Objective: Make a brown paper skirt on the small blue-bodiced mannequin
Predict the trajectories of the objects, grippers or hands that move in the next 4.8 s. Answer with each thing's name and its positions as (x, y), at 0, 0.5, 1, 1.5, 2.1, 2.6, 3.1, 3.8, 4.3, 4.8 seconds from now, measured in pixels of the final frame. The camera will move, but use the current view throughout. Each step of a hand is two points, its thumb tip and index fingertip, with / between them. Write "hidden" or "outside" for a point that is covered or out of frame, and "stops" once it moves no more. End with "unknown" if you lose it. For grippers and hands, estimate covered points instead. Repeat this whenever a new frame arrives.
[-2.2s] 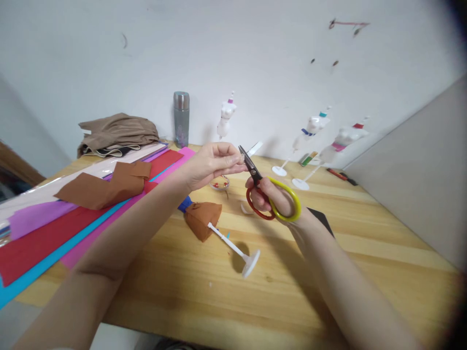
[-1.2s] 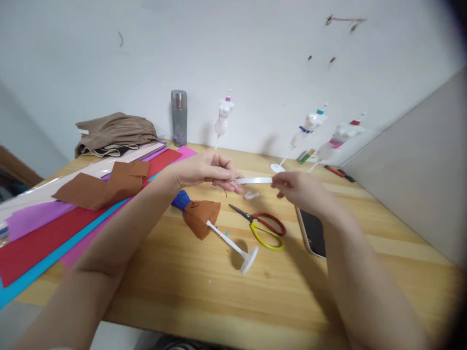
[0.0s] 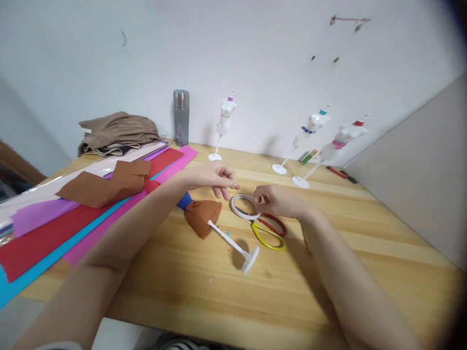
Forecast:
small piece of white tape: (236, 186) (241, 189) (244, 189) (230, 172) (223, 185) hidden hidden (203, 212) (202, 212) hidden
left hand: (241, 190)/(229, 188) (244, 194)/(236, 194) (243, 192)/(235, 193) (234, 174)/(230, 175) (222, 186)/(224, 190) (192, 211)/(196, 206) (203, 209)/(193, 219) (201, 202)/(198, 204) (200, 203)/(198, 205) (192, 198)/(190, 203)
right hand: (257, 208)/(256, 207) (250, 184)/(238, 185) (243, 184)/(249, 191) (243, 178)/(249, 186) (237, 189)/(240, 196) (233, 194)/(237, 199) (229, 193)/(232, 199) (214, 218)/(214, 225) (214, 216)/(217, 226) (212, 220)/(211, 229)

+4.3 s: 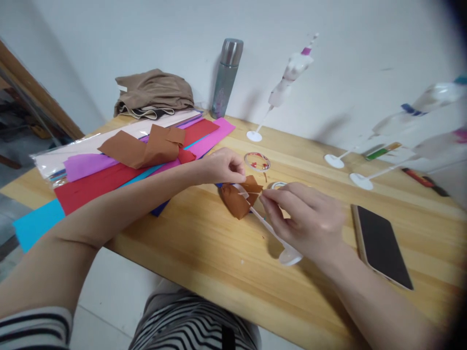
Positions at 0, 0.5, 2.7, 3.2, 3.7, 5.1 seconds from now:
small piece of white tape: (242, 191) hidden (231, 208) (238, 208) (235, 186) (228, 175)
left hand: (239, 180)/(238, 182) (235, 172)/(233, 178) (224, 198)/(217, 205) (230, 197)/(226, 202) (228, 181)/(229, 186) (217, 176)/(215, 182)
right hand: (262, 197)/(264, 208) (260, 202)/(258, 211) (250, 176)/(246, 183) (250, 169)/(247, 175) (249, 168)/(240, 144) (252, 214)/(266, 224)

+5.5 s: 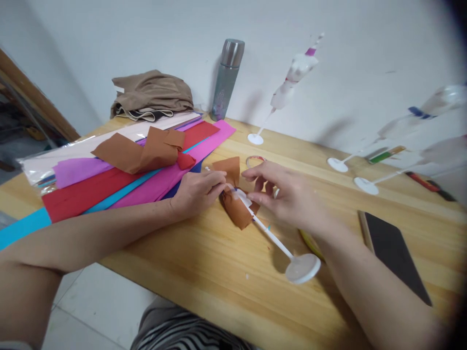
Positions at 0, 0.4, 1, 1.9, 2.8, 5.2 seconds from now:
left hand: (222, 182)/(221, 188) (229, 189)/(229, 195) (232, 193)/(229, 195) (223, 174)/(226, 174) (223, 174)/(227, 179) (229, 188)/(220, 200)
right hand: (245, 192)/(242, 185) (239, 196)/(233, 196) (241, 197)/(242, 201) (243, 184)/(241, 190) (241, 199)/(232, 207) (239, 200)/(235, 207)

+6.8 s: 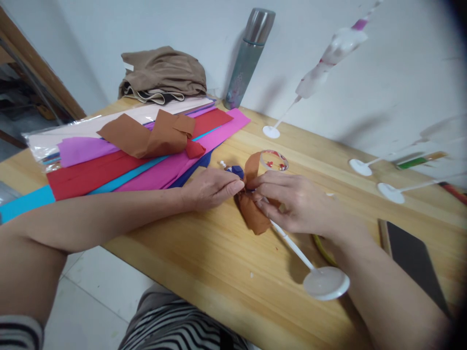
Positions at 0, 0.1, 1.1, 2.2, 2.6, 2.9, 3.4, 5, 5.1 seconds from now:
left hand: (244, 184)/(224, 193) (244, 184)/(227, 195) (248, 197)/(244, 194) (243, 188)/(253, 185) (241, 190)/(254, 186) (228, 187)/(232, 190) (227, 187)/(233, 193) (231, 196)/(246, 194) unknown

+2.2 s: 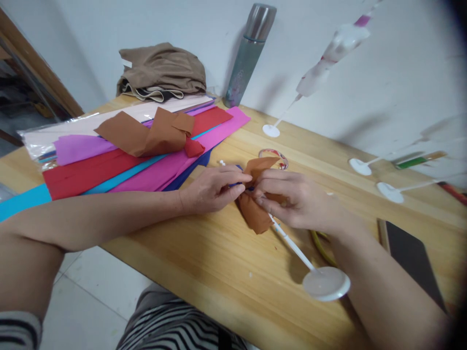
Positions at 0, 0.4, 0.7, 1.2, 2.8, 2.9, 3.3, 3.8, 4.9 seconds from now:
left hand: (242, 187)/(253, 184) (241, 189)/(254, 185) (228, 186)/(232, 189) (227, 186)/(233, 192) (230, 195)/(245, 193) unknown
right hand: (258, 195)/(261, 207) (256, 195)/(256, 204) (258, 195)/(259, 204) (257, 194)/(255, 203) (256, 198)/(251, 203) (256, 197)/(251, 204) (260, 200)/(254, 206) (265, 206)/(261, 209) (270, 202)/(269, 207)

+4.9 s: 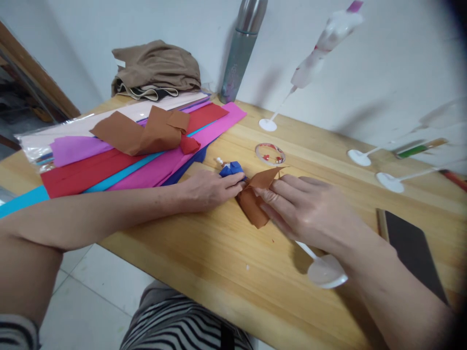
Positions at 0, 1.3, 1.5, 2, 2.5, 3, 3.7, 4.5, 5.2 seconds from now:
brown paper skirt: (255, 198) (258, 198) (259, 199) (257, 200) (256, 199) (257, 198) (255, 197) (260, 196) (261, 186)
small blue-bodiced mannequin: (271, 219) (273, 219) (275, 218) (274, 216) (274, 216) (274, 217) (273, 217) (269, 209) (269, 208)
right hand: (264, 195)/(265, 200) (269, 198)/(273, 206) (269, 196)/(270, 204) (264, 185)/(263, 198) (260, 193)/(252, 202) (265, 194)/(263, 206) (248, 205)/(253, 207) (251, 230)/(253, 243) (250, 196)/(253, 205)

